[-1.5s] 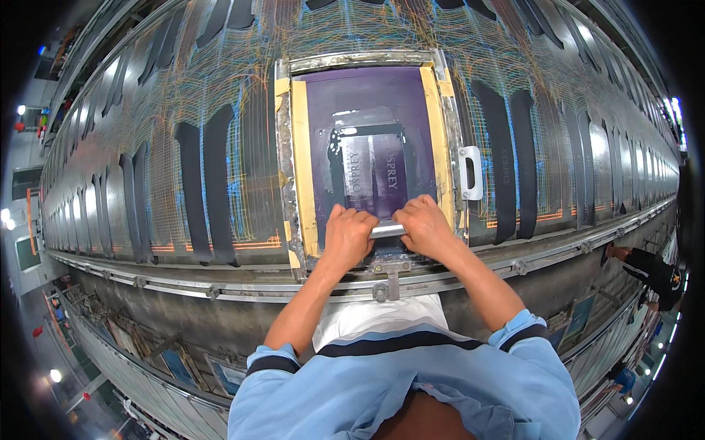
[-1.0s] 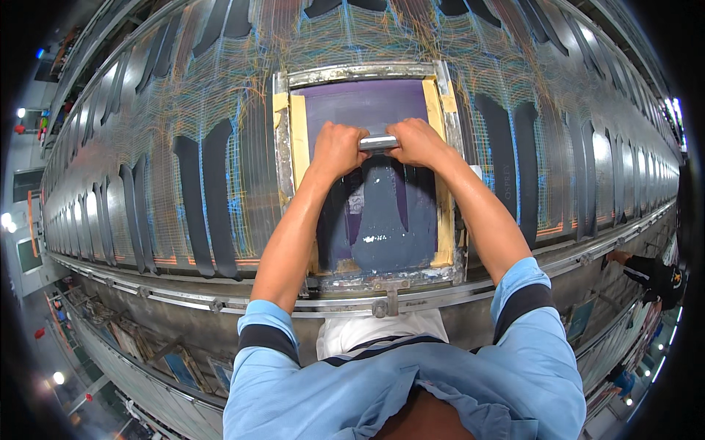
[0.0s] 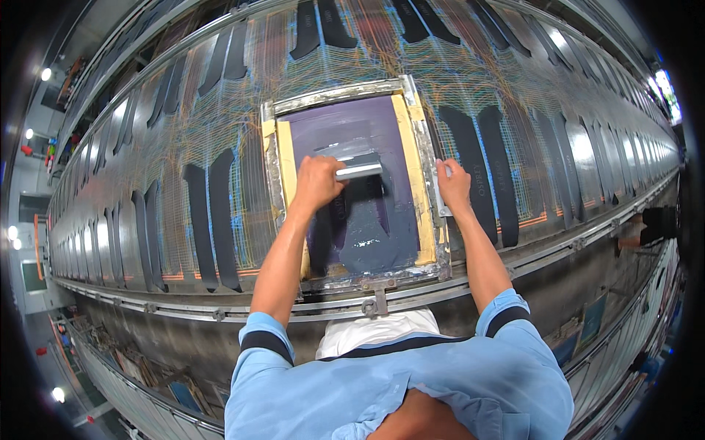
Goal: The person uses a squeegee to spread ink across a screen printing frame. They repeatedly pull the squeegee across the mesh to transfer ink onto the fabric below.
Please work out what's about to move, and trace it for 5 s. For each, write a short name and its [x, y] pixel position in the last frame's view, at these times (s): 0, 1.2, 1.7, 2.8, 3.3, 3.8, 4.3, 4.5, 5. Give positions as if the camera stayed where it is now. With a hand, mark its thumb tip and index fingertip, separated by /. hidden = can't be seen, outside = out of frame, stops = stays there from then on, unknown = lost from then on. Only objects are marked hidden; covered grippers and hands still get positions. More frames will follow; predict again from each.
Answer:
metal-handled squeegee: [352, 173] [237, 265] [218, 205] [223, 192] [227, 237] [224, 196] [233, 261] [223, 242] [220, 216]
screen printing frame with purple mesh: [352, 181] [226, 210] [228, 214] [228, 211] [228, 211] [228, 211] [228, 211] [241, 206] [230, 204]
left hand: [344, 179]/[345, 172] [232, 274]/[228, 264] [213, 211]/[212, 206] [217, 199]/[214, 195] [220, 241]/[219, 236] [218, 205]/[215, 200] [226, 265]/[225, 259] [217, 247]/[217, 241] [210, 221]/[214, 214]
right hand: [438, 159]/[442, 165] [289, 181]/[299, 184] [288, 194]/[297, 198] [236, 197]/[236, 189] [242, 241]/[239, 233] [237, 202]/[237, 195] [265, 189]/[276, 177] [294, 185]/[304, 186] [285, 184]/[294, 187]

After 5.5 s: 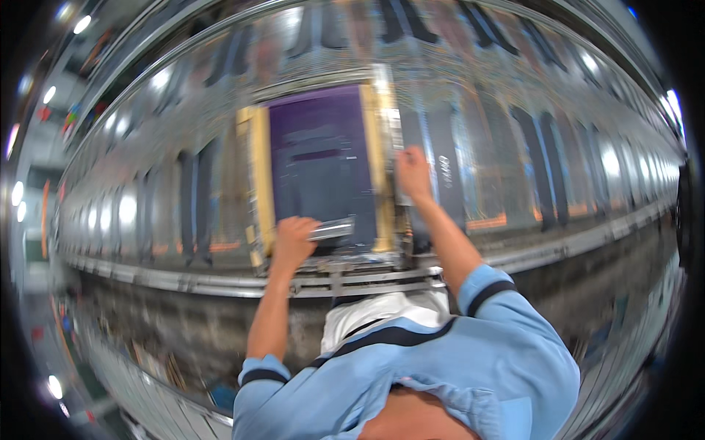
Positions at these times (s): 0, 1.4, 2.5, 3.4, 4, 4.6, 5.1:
metal-handled squeegee: [326, 230] [305, 239] [302, 230] [299, 228] [204, 241] [204, 197] [208, 222]
screen printing frame with purple mesh: [322, 167] [299, 182] [299, 182] [303, 175] [213, 196] stops
left hand: [315, 240]/[319, 226] [293, 240]/[294, 233] [295, 234]/[295, 228] [284, 236]/[289, 227] [200, 246]/[199, 238] [199, 203]/[196, 199] [201, 224]/[199, 223]
right hand: [402, 153]/[405, 155] [321, 239]/[317, 230] [309, 218]/[315, 200] [374, 149]/[382, 152] [251, 176]/[258, 176] [236, 178]/[246, 175] [219, 226]/[217, 219]

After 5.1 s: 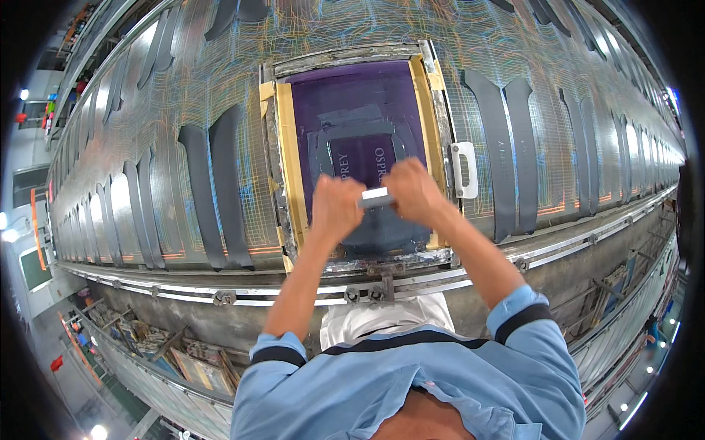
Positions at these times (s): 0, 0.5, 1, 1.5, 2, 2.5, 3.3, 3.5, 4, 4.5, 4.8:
metal-handled squeegee: [374, 196] [360, 132] [373, 213] [372, 206] [368, 170] [267, 235] [260, 236] [236, 244] [220, 238] [242, 207] [228, 166]
screen printing frame with purple mesh: [359, 156] [359, 156] [359, 156] [362, 147] [359, 144] [264, 165] [248, 176] [250, 173] [250, 176] [252, 171] [233, 180]
left hand: [361, 201]/[360, 199] [351, 144]/[345, 141] [360, 216]/[360, 207] [360, 217]/[359, 209] [346, 182]/[357, 169] [260, 246]/[259, 233] [251, 233]/[261, 237] [224, 244]/[225, 237] [224, 247]/[219, 249] [234, 212]/[231, 206] [225, 175]/[219, 172]
right hand: [393, 200]/[391, 190] [378, 142]/[380, 132] [386, 216]/[386, 203] [452, 133]/[459, 135] [463, 132]/[469, 135] [345, 138]/[354, 142] [314, 148]/[322, 151] [315, 145]/[324, 148] [318, 142]/[327, 147] [321, 148]/[331, 153] [231, 168]/[243, 158]

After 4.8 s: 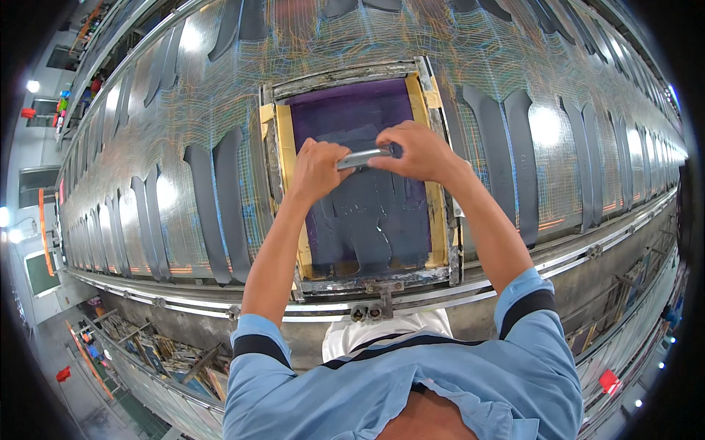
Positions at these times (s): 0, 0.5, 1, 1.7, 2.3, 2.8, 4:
metal-handled squeegee: [363, 157] [378, 247] [358, 144] [376, 245] [366, 184] [264, 251] [239, 228]
screen printing frame with purple mesh: [359, 174] [359, 174] [359, 174] [363, 172] [362, 169] [251, 193] [227, 200]
left hand: [352, 168]/[346, 164] [359, 252]/[367, 244] [347, 154]/[340, 151] [360, 248]/[364, 240] [345, 196]/[353, 184] [256, 259]/[255, 249] [225, 230]/[227, 226]
right hand: [377, 159]/[385, 150] [400, 248]/[389, 237] [377, 150]/[378, 144] [457, 144]/[464, 148] [464, 145]/[468, 155] [337, 157]/[347, 165] [254, 229]/[250, 222]

